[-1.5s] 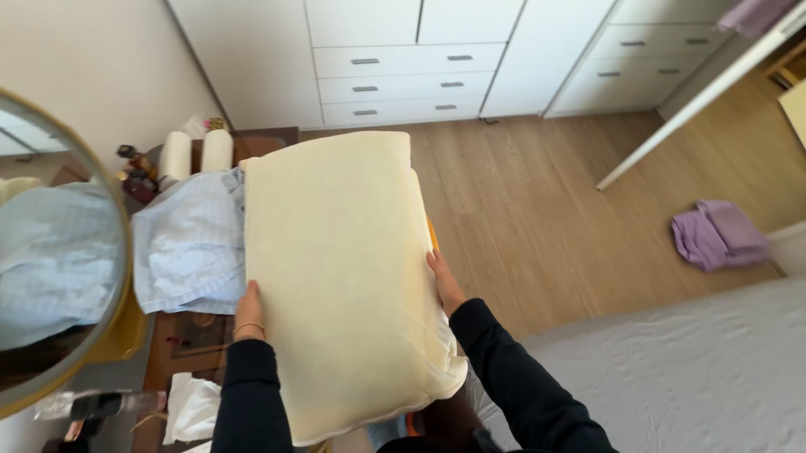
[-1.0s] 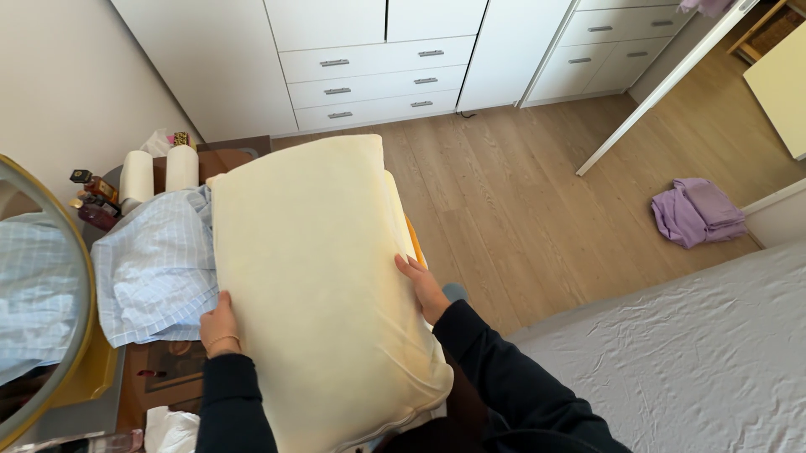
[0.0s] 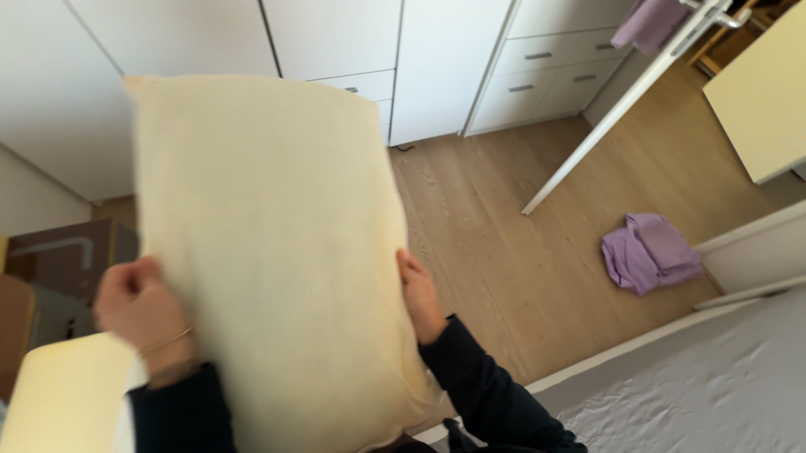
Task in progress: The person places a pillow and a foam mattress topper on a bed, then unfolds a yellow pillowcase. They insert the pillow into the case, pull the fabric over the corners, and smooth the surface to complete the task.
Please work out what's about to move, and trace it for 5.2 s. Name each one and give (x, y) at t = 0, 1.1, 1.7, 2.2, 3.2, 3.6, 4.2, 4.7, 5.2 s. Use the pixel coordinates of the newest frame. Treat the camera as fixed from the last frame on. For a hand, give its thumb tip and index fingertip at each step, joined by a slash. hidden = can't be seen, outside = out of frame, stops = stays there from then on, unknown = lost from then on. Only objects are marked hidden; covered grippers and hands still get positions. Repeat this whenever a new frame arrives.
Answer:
cream soft pillow: (280, 264) (622, 330) outside outside stops
yellow contoured foam pillow: (69, 400) (69, 400) (69, 400) (69, 400) (69, 400) (69, 400) outside outside outside
left hand: (145, 264)/(156, 280) (631, 242)/(620, 247) outside/(789, 429) outside outside outside outside outside outside
right hand: (401, 253)/(380, 254) (715, 439)/(706, 431) outside outside outside (139, 402)/(124, 406) (151, 385)/(136, 362) (107, 430)/(75, 442) outside

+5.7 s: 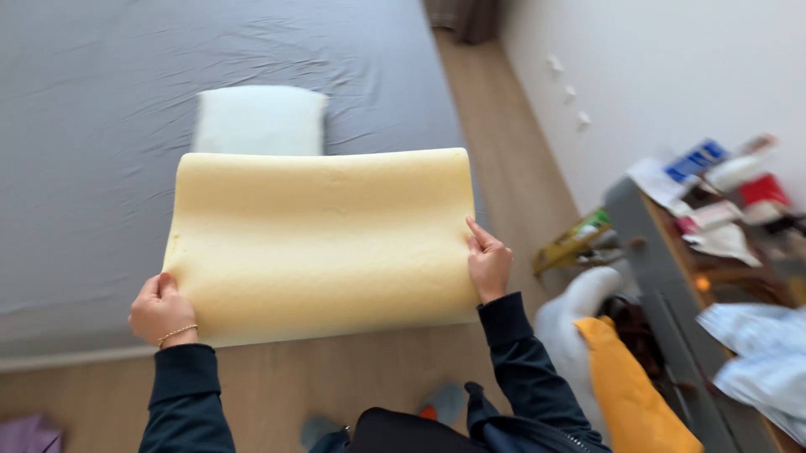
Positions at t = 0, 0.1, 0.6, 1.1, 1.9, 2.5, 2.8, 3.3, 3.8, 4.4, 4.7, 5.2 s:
yellow contoured foam pillow: (322, 245) (275, 258) (154, 305) (69, 197) (114, 179) stops
orange-yellow pillowcase: (632, 396) (632, 396) (632, 396) (632, 396) (632, 396) (632, 396) (632, 396) (632, 396) (632, 396) (626, 358) (633, 274) (459, 218)
orange-yellow pillowcase: hidden hidden hidden hidden hidden hidden hidden hidden hidden (603, 379) (613, 307) (476, 215)
left hand: (165, 277)/(163, 277) (105, 317)/(104, 314) outside outside (21, 206)/(38, 210) (185, 230)/(198, 240) (278, 263)/(285, 275) (433, 278)/(434, 289) (517, 256)/(515, 267) (532, 248)/(532, 258) (534, 257)/(532, 260) (418, 251)/(395, 229)
right hand: (470, 237)/(473, 217) (423, 237)/(423, 217) (249, 227)/(237, 205) (144, 147)/(137, 125) (162, 209)/(170, 195) (285, 302)/(296, 290) (365, 374)/(378, 360) (520, 407)/(530, 395) (566, 353)/(596, 354) (570, 367)/(571, 350) (625, 304)/(614, 305) (490, 220)/(471, 224)

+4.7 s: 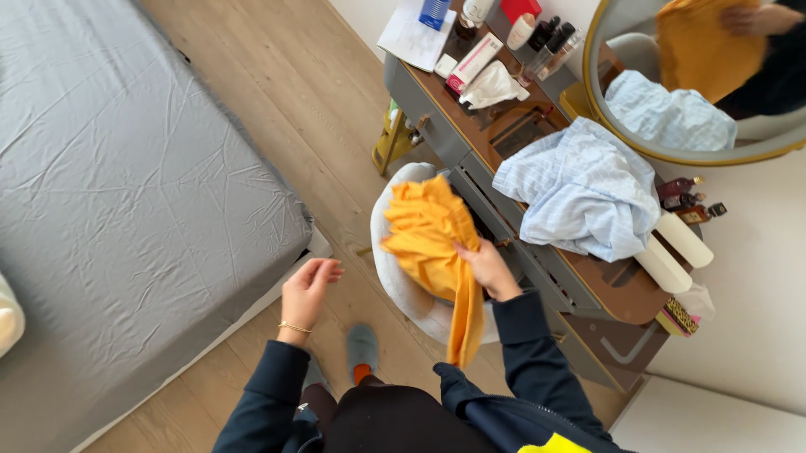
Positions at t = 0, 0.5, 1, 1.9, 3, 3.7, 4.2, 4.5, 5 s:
orange-yellow pillowcase: (431, 245) (179, 341) outside outside outside outside stops
orange-yellow pillowcase: (448, 249) (193, 303) outside outside outside outside outside outside outside
left hand: (331, 265)/(335, 261) (162, 375)/(112, 364) outside outside unknown
right hand: (456, 244)/(450, 243) (204, 311)/(197, 314) outside outside outside outside outside outside outside

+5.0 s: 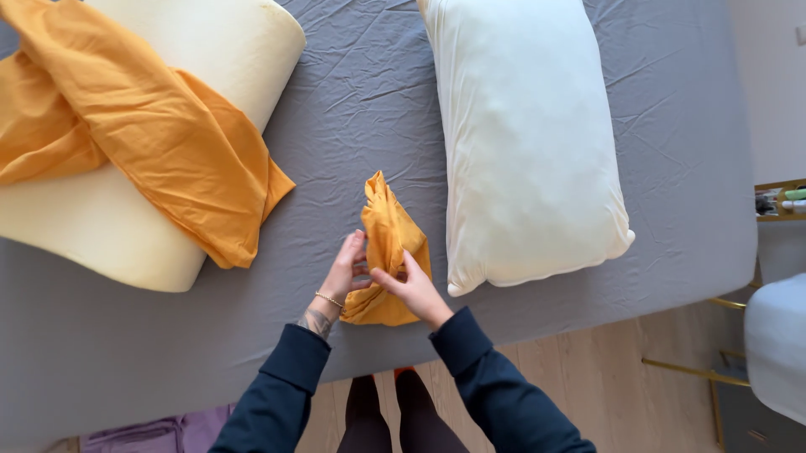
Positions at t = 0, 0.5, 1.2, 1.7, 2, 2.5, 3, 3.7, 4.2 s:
orange-yellow pillowcase: (139, 120) (139, 120) (139, 120) (139, 120) (111, 115) (95, 142) (46, 230) (324, 293) (405, 202)
orange-yellow pillowcase: (390, 252) (372, 282) (324, 284) (308, 276) (330, 281) (325, 276) (253, 357) stops
left hand: (358, 238)/(365, 240) (231, 278)/(194, 258) (133, 265)/(139, 243) (249, 379)/(243, 354) (208, 242)/(188, 234) (45, 221)/(59, 224) (153, 327)/(157, 319) (88, 265)/(63, 250) outside
right hand: (379, 274)/(383, 252) (479, 255)/(468, 238) (555, 205)/(539, 188) (428, 309)/(420, 306) (415, 293)/(416, 287) (400, 263)/(399, 264) (268, 342)/(255, 262) (550, 252)/(534, 244) (724, 174)/(705, 85)

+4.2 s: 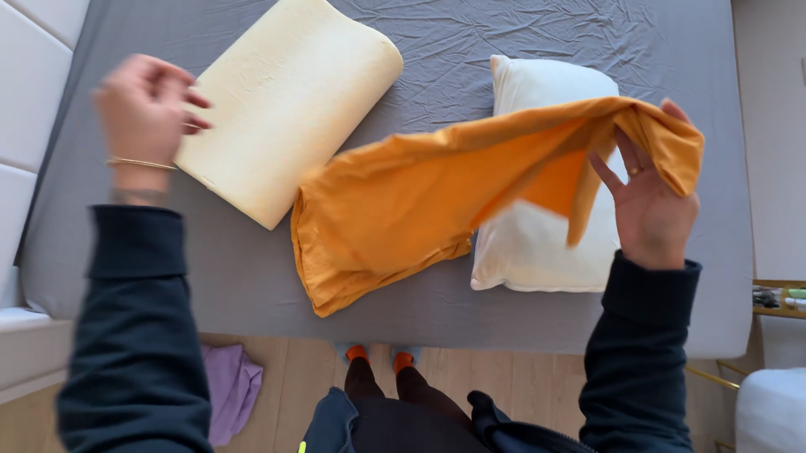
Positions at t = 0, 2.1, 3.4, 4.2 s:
orange-yellow pillowcase: (485, 170) (301, 176) (239, 161) (236, 154)
orange-yellow pillowcase: (346, 287) (346, 287) (389, 242) (420, 282)
left hand: (181, 83)/(195, 93) (311, 200)/(317, 198) (316, 259)/(308, 265) (304, 150)/(303, 145)
right hand: (677, 146)/(673, 108) (432, 263)/(430, 242) (463, 273)/(457, 275) (412, 260)/(414, 253)

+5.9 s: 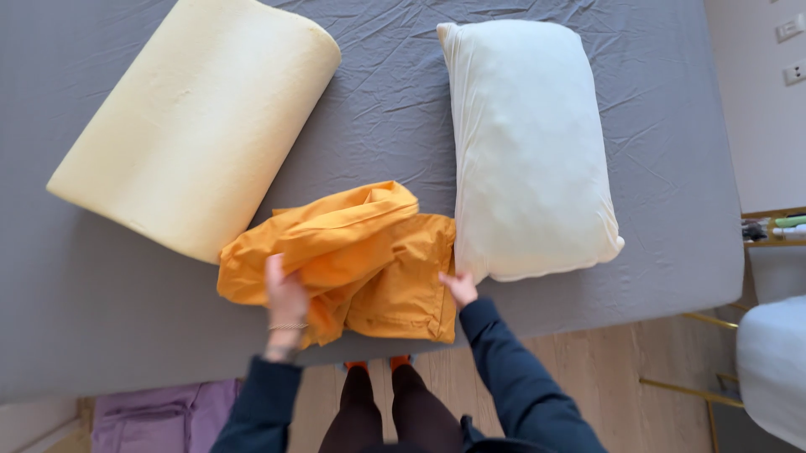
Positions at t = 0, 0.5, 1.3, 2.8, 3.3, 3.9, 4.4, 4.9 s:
cream soft pillow: (531, 151) (531, 151) (531, 151) (531, 151) (531, 151) (532, 170) (600, 177) (517, 181)
orange-yellow pillowcase: (317, 245) (275, 246) (260, 167) stops
orange-yellow pillowcase: (405, 287) (398, 227) (351, 230) (363, 157) (362, 172) (355, 173) (342, 141) (335, 153)
left hand: (293, 267)/(295, 253) (209, 280)/(208, 264) (389, 300)/(389, 269) (349, 283)/(345, 251) (331, 266)/(329, 256) (399, 270)/(405, 231) (403, 159)/(401, 153) (417, 265)/(384, 257)
right hand: (436, 270)/(454, 264) (456, 191)/(449, 191) (398, 308)/(384, 278) (410, 271)/(413, 246) (428, 228)/(431, 228) (484, 254)/(472, 258) (619, 263)/(606, 248) (574, 252)/(575, 249)

